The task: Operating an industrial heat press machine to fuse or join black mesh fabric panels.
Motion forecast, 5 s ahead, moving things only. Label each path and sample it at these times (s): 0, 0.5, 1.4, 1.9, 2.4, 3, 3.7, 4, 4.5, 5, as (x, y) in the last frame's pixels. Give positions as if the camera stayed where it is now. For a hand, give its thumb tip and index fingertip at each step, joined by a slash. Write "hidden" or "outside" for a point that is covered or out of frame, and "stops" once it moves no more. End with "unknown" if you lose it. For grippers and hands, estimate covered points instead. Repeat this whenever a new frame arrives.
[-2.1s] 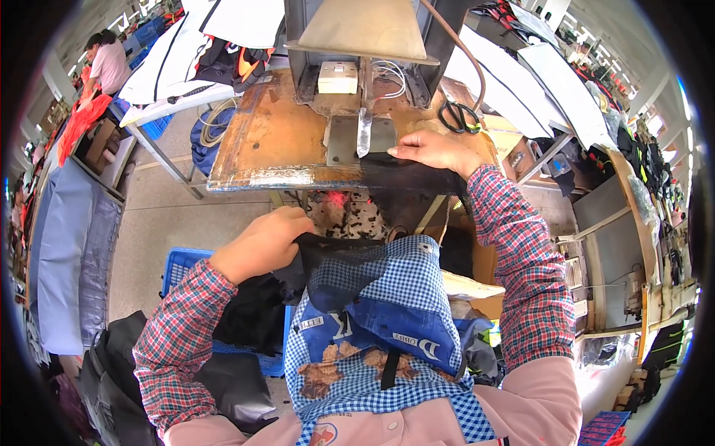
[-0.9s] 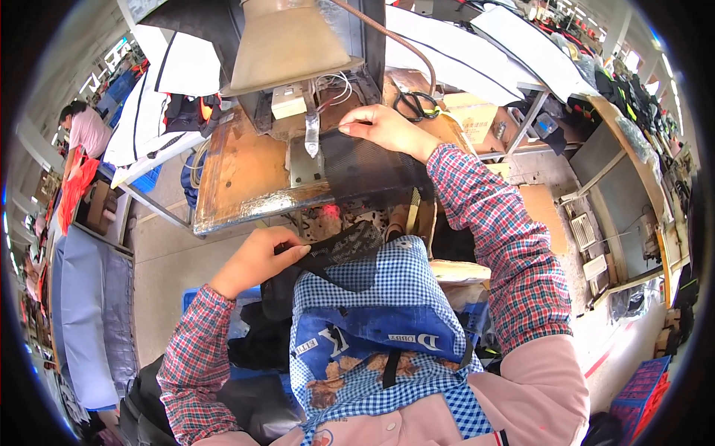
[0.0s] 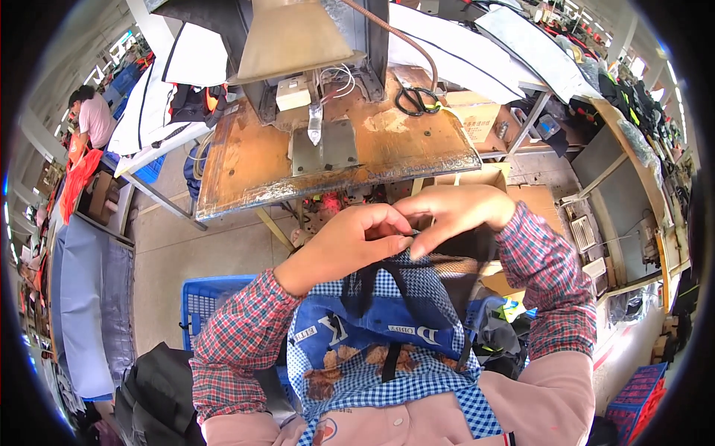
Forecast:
black mesh panel: (385, 279) (381, 287) (523, 265) (429, 215) (381, 178) (385, 159) (387, 163) (413, 180) (470, 242) hidden
black mesh panel: hidden hidden hidden (286, 237) (262, 204) (273, 184) (251, 207) (282, 278) (368, 269) (455, 204)
left hand: (401, 247)/(400, 239) (356, 271)/(356, 264) (407, 287)/(409, 260) (265, 222)/(260, 223) (229, 177)/(234, 169) (237, 159)/(240, 149) (208, 199)/(214, 190) (276, 272)/(276, 257) (410, 219)/(405, 215) (272, 214)/(269, 221)
right hand: (406, 232)/(385, 210) (343, 263)/(346, 269) (571, 212)/(567, 201) (449, 168)/(450, 178) (381, 139)/(393, 138) (377, 127)/(389, 123) (389, 134)/(398, 133) (423, 143)/(429, 145) (448, 217)/(433, 198) (444, 150)/(440, 154)

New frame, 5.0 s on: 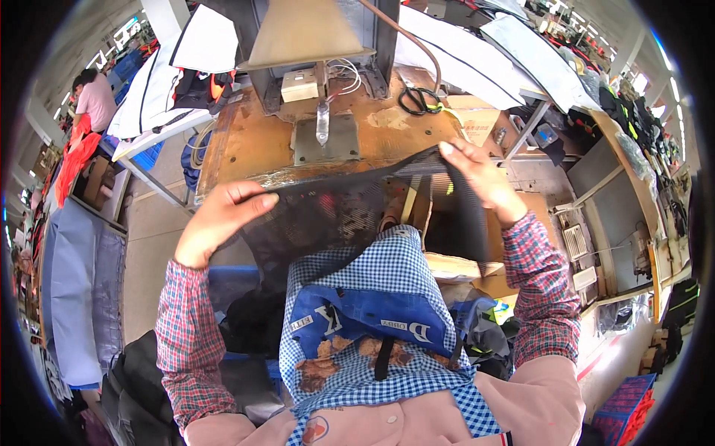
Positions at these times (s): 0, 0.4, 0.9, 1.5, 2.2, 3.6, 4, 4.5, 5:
black mesh panel: (452, 201) (387, 174) (396, 155) (401, 155) (379, 169) (376, 168) (376, 168) (379, 167) (380, 162)
black mesh panel: (313, 223) (271, 194) (271, 176) (273, 173) (254, 199) (258, 199) (256, 199) (258, 201) (257, 218)
left hand: (273, 199)/(269, 207) (247, 164)/(234, 165) (262, 145)/(238, 141) (267, 140)/(244, 135) (244, 171)/(219, 167) (248, 170)/(222, 169) (246, 172)/(223, 169) (245, 175)/(224, 168) (249, 195)/(229, 187)
right hand: (444, 147)/(440, 151) (369, 135)/(386, 134) (371, 120)/(388, 117) (374, 118)/(392, 116) (373, 126)/(390, 130) (374, 131)/(391, 131) (375, 133)/(391, 135) (377, 132)/(392, 134) (387, 121)/(400, 127)

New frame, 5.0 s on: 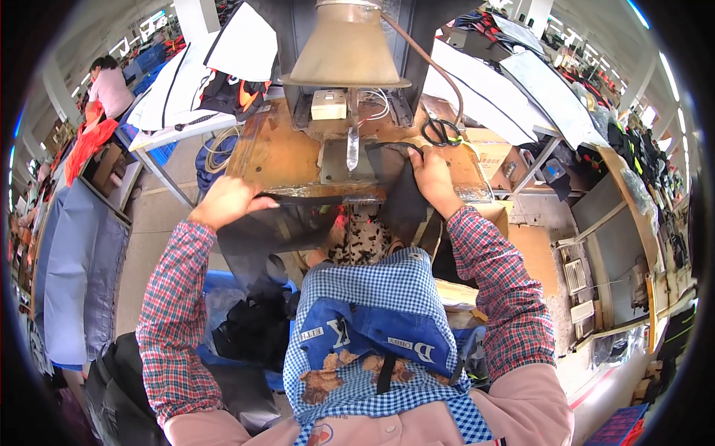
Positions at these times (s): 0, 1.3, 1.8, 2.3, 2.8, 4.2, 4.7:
black mesh panel: (277, 229) (348, 285) (423, 256) (447, 234) (403, 191) (405, 182) (397, 188)
black mesh panel: hidden hidden hidden (305, 246) (291, 197) (288, 191) (282, 204)
left hand: (272, 205)/(252, 195) (359, 271)/(340, 273) (345, 299)/(340, 290) (290, 232)/(287, 233) (284, 160)/(279, 162) (276, 163)/(272, 160) (269, 179)/(266, 176)
right hand: (409, 150)/(419, 156) (384, 155)/(377, 156) (422, 264)/(412, 248) (461, 182)/(463, 181) (408, 152)/(423, 146) (411, 150)/(426, 144) (406, 156)/(424, 153)

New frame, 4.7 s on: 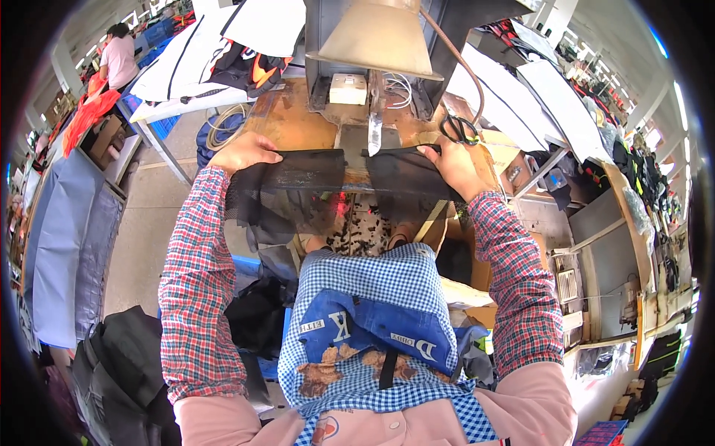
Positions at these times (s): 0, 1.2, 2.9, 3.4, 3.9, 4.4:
black mesh panel: (408, 181) (410, 183) (436, 168) (467, 243) (439, 228) (407, 172)
black mesh panel: (288, 187) (282, 189) (321, 287) (385, 286) (381, 276) (386, 244)
left hand: (276, 161)/(273, 157) (274, 160)/(271, 158) (333, 288)/(328, 275) (420, 227)/(418, 225) (410, 213)/(410, 214) (396, 170)/(400, 169)
right hand: (421, 149)/(438, 148) (420, 151)/(438, 150) (461, 128)/(462, 130) (469, 206)/(455, 209) (428, 189)/(421, 186) (401, 126)/(398, 128)

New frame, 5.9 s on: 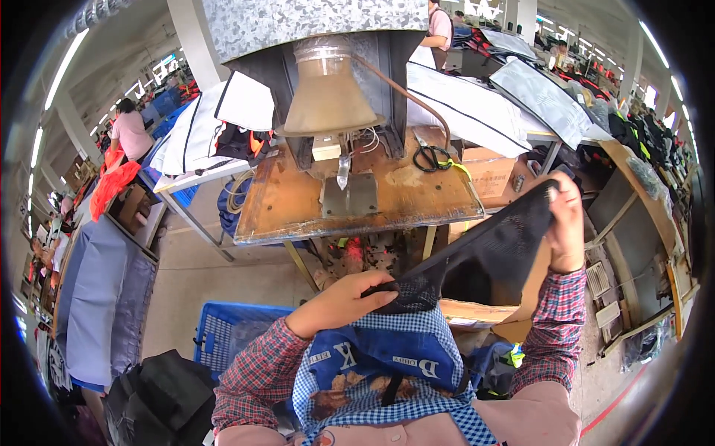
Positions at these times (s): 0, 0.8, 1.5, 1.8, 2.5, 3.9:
black mesh panel: (492, 251) (452, 294) (358, 345) (344, 338) (387, 244) (397, 225)
black mesh panel: hidden hidden (209, 308) (234, 295) (293, 264) (299, 246)
left hand: (392, 293)/(392, 285) (304, 318)/(299, 304) (176, 235)/(170, 216) (322, 327)/(317, 313) (287, 230)/(290, 229) (298, 211)/(299, 211)
right hand: (531, 197)/(526, 190) (502, 261)/(486, 243) (362, 323)/(360, 320) (360, 298)/(360, 295) (394, 212)/(402, 218) (382, 201)/(394, 199)

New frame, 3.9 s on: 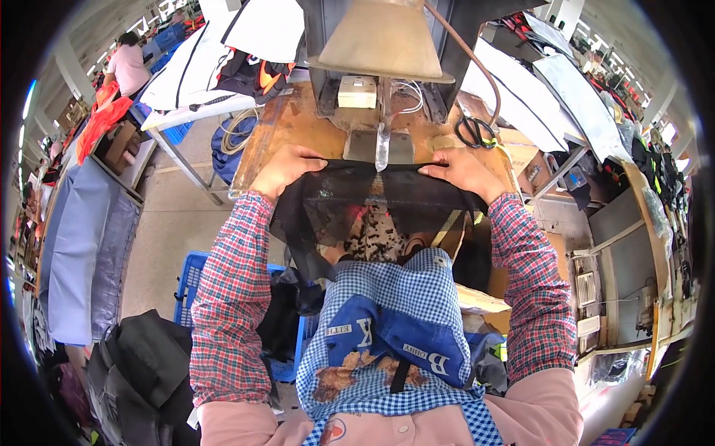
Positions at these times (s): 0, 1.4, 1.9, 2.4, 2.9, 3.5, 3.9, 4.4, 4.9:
black mesh panel: (318, 206) (316, 205) (317, 205) (316, 205) (316, 206) (316, 205) (316, 205) (314, 209) (321, 238)
left hand: (324, 165)/(323, 164) (318, 167)/(317, 167) (318, 167)/(317, 166) (317, 168)/(316, 166) (316, 168)/(316, 166) (316, 168)/(316, 166) (317, 167)/(317, 167) (314, 172)/(314, 170) (314, 211)/(315, 205)

